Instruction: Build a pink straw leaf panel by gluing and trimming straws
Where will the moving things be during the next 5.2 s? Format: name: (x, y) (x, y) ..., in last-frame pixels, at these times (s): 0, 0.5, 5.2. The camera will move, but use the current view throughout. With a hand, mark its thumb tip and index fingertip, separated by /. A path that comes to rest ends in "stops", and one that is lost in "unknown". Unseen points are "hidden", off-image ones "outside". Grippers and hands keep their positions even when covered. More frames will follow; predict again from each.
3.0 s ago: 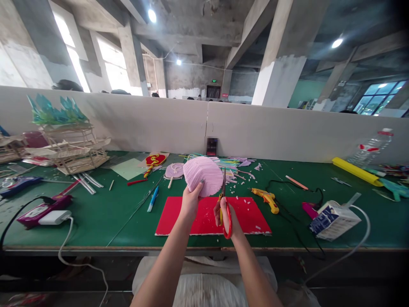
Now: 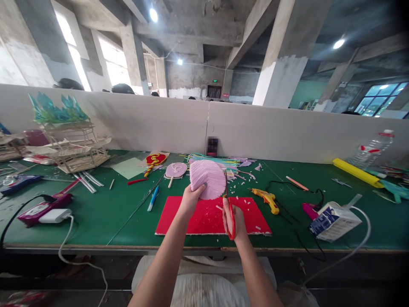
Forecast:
pink straw leaf panel: (208, 179) (206, 180) (207, 188)

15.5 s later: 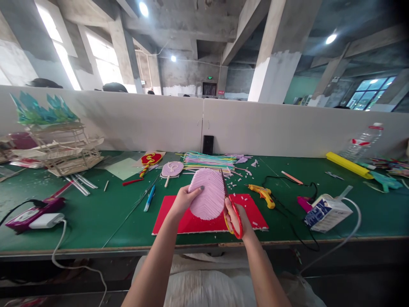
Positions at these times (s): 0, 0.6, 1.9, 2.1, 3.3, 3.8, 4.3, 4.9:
pink straw leaf panel: (207, 194) (207, 195) (203, 184) (204, 184) (202, 184) (211, 203) (214, 197) (217, 190)
red and yellow scissors: (229, 204) (230, 204) (228, 207) (228, 207) (229, 206) (236, 195) (242, 193) (249, 191)
left hand: (204, 188)/(203, 191) (204, 188)/(203, 190) (197, 181)/(197, 182) (199, 181)/(197, 183) (197, 181)/(196, 183) (210, 195)/(208, 197) (192, 180)/(211, 190) (207, 196)/(208, 190)
right hand: (226, 198)/(228, 214) (233, 198)/(228, 215) (225, 203)/(222, 215) (225, 202)/(224, 215) (224, 201)/(228, 216) (225, 199)/(232, 202) unknown

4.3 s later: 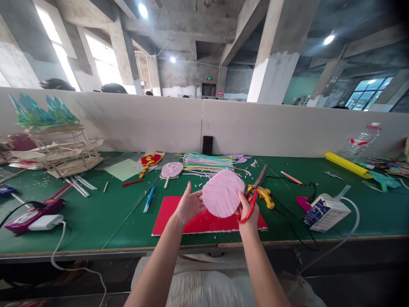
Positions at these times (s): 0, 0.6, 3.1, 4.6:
pink straw leaf panel: (213, 197) (216, 190) (192, 173) (198, 176)
red and yellow scissors: (241, 194) (248, 191) (225, 202) (226, 205)
left hand: (191, 181)/(210, 191) (207, 197)/(207, 190) (201, 181)/(195, 173) (207, 184)/(201, 178)

